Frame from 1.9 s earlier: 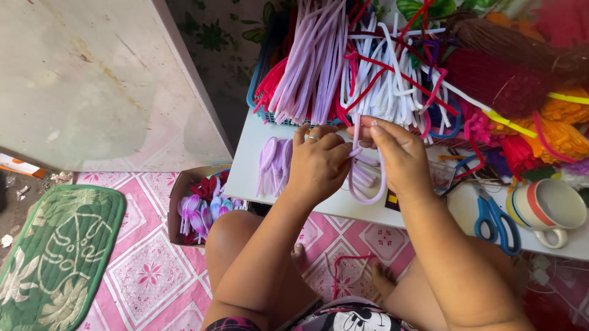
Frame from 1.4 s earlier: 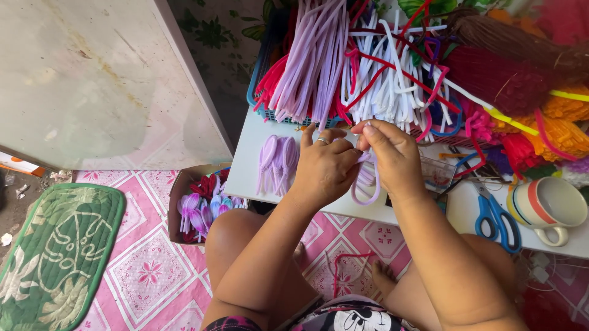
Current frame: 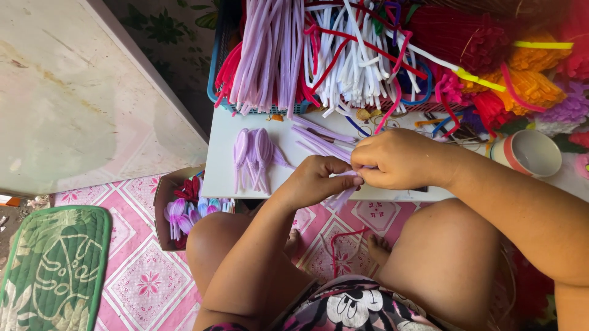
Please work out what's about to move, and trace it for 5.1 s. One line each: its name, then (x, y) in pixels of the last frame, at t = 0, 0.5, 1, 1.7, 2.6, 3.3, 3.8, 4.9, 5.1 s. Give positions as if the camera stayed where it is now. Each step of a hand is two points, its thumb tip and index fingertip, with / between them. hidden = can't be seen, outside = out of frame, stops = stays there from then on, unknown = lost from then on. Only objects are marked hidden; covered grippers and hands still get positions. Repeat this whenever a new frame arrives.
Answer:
lavender pipe cleaner petal: (346, 184) (339, 177) (336, 176) (346, 157) (341, 147) (350, 100) (345, 114) stops
left hand: (358, 182)/(357, 186) (353, 167)/(355, 173) (349, 166)/(349, 170) (347, 159)/(346, 162) (344, 141)/(338, 144) (346, 101)/(338, 89) (327, 118)/(327, 117) (337, 119)/(330, 128) (331, 121)/(324, 128)
right hand: (362, 172)/(365, 173) (357, 163)/(366, 165) (359, 157)/(350, 158) (359, 137)/(353, 129) (351, 131)/(356, 130) (358, 102)/(359, 106) (361, 108)/(360, 113) (339, 141)/(326, 142) (350, 140)/(331, 127)

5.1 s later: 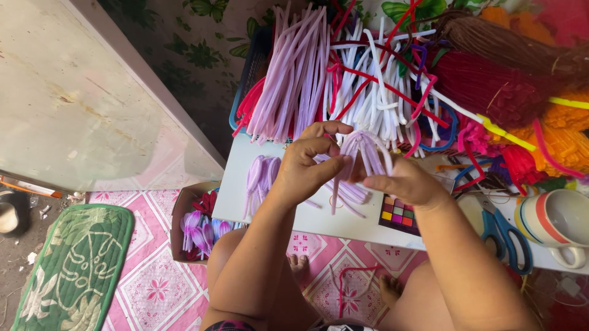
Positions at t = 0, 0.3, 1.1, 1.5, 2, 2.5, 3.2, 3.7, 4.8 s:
lavender pipe cleaner petal: (363, 154) (368, 163) (373, 168) (368, 170) hidden hidden (338, 203) (335, 204) (345, 186)
left hand: (347, 160)/(339, 166) (354, 170)/(348, 177) (375, 181)/(370, 176) (369, 183)/(366, 158) (338, 190)/(338, 188) (342, 185)/(337, 189) (363, 201)/(372, 210) (363, 201)/(371, 210) (363, 179)/(360, 191)
right hand: (367, 180)/(348, 164) (381, 176)/(369, 169) (348, 194)/(340, 207) (351, 201)/(347, 219) (367, 191)/(376, 198) (368, 175)/(374, 184) (360, 183)/(351, 176) (360, 184)/(360, 183) (363, 172)/(363, 176)

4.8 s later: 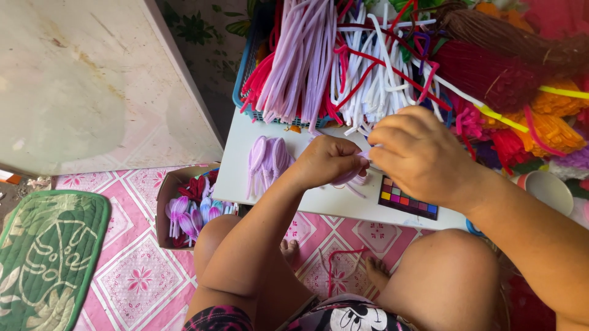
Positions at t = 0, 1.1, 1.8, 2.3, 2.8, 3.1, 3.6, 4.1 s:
lavender pipe cleaner petal: (353, 167) (364, 148) (360, 172) (356, 186) (373, 167) (377, 169) (359, 134) (366, 173)
left hand: (368, 161)/(365, 173) (365, 152)/(362, 159) (373, 167)/(376, 172) (376, 173)/(373, 185) (368, 168)/(365, 168) (375, 164)/(370, 167) (365, 145)/(366, 137) (373, 166)/(371, 168)
right hand: (376, 152)/(375, 156) (374, 150)/(373, 144) (372, 156)/(367, 162) (376, 152)/(376, 148) (377, 160)/(381, 164) (387, 172)/(384, 177) (367, 164)/(371, 165) (379, 153)/(381, 158)

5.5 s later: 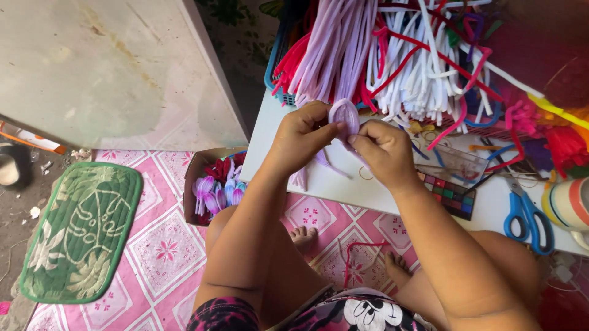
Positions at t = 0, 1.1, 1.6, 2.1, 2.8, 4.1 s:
lavender pipe cleaner petal: (343, 120) (315, 152) stops
folded lavender pipe cleaner bunch: hidden (345, 100) (349, 111) (416, 169) (448, 125) (381, 102)
left hand: (341, 124)/(340, 121) (317, 119)/(320, 118) (324, 123)/(325, 120) (398, 155)/(411, 154) (316, 121)/(341, 111) (389, 153)/(384, 155)
right hand: (351, 135)/(355, 146) (342, 115)/(346, 117) (356, 119)/(354, 114) (456, 193)/(451, 190) (567, 137)/(561, 132) (389, 159)/(390, 159)

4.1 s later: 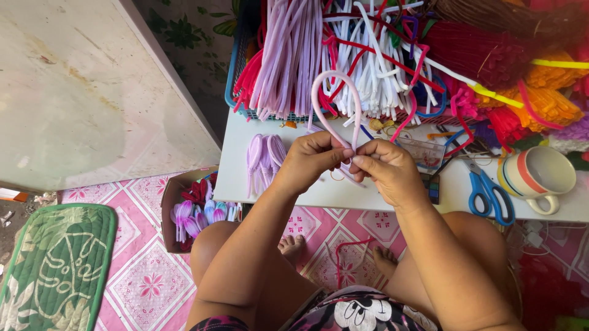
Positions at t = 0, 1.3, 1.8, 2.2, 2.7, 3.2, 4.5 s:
folded lavender pipe cleaner bunch: (337, 106) (328, 149) (306, 132) (332, 151) (344, 158) (343, 156) (350, 152)
left hand: (351, 153)/(347, 156) (307, 127)/(310, 120) (302, 119)/(303, 117) (331, 142)/(330, 140) (344, 147)/(344, 143) (345, 144)/(342, 143) (344, 138)/(341, 140)
right hand: (353, 158)/(355, 158) (369, 179)/(366, 188) (347, 168)/(352, 168) (364, 159)/(358, 153) (356, 164)/(352, 158) (347, 165)/(343, 164) (355, 159)/(352, 161)

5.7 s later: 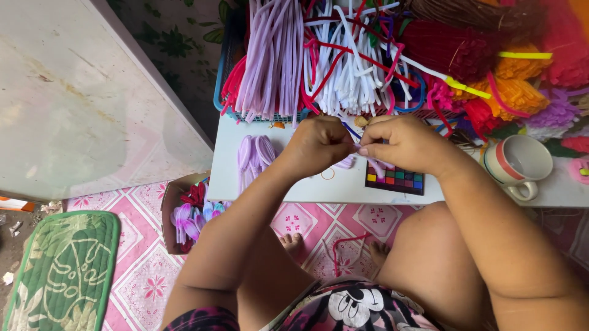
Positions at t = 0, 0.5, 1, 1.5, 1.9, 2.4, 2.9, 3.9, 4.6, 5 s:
folded lavender pipe cleaner bunch: (361, 152) (348, 151) (344, 151) (347, 159) (337, 168) (271, 142) (290, 135) (293, 128) (277, 121) (320, 143)
long lavender pipe cleaner: hidden hidden hidden hidden hidden hidden (443, 141) (343, 165) (359, 136) (340, 182)
left hand: (352, 147)/(352, 148) (352, 134)/(349, 140) (346, 138)/(342, 143) (357, 156)/(353, 171) (352, 165)/(339, 181) (285, 132)/(286, 138) (297, 130)/(304, 143) (297, 131)/(299, 125) (275, 125)/(275, 130) (318, 148)/(318, 140)
right hand: (365, 148)/(363, 150) (353, 136)/(354, 146) (339, 165)/(338, 180) (354, 174)/(348, 172) (339, 151)/(337, 149) (302, 114)/(299, 118) (493, 77)/(469, 132) (324, 152)/(321, 146) (460, 143)/(452, 133) (353, 108)/(341, 106)

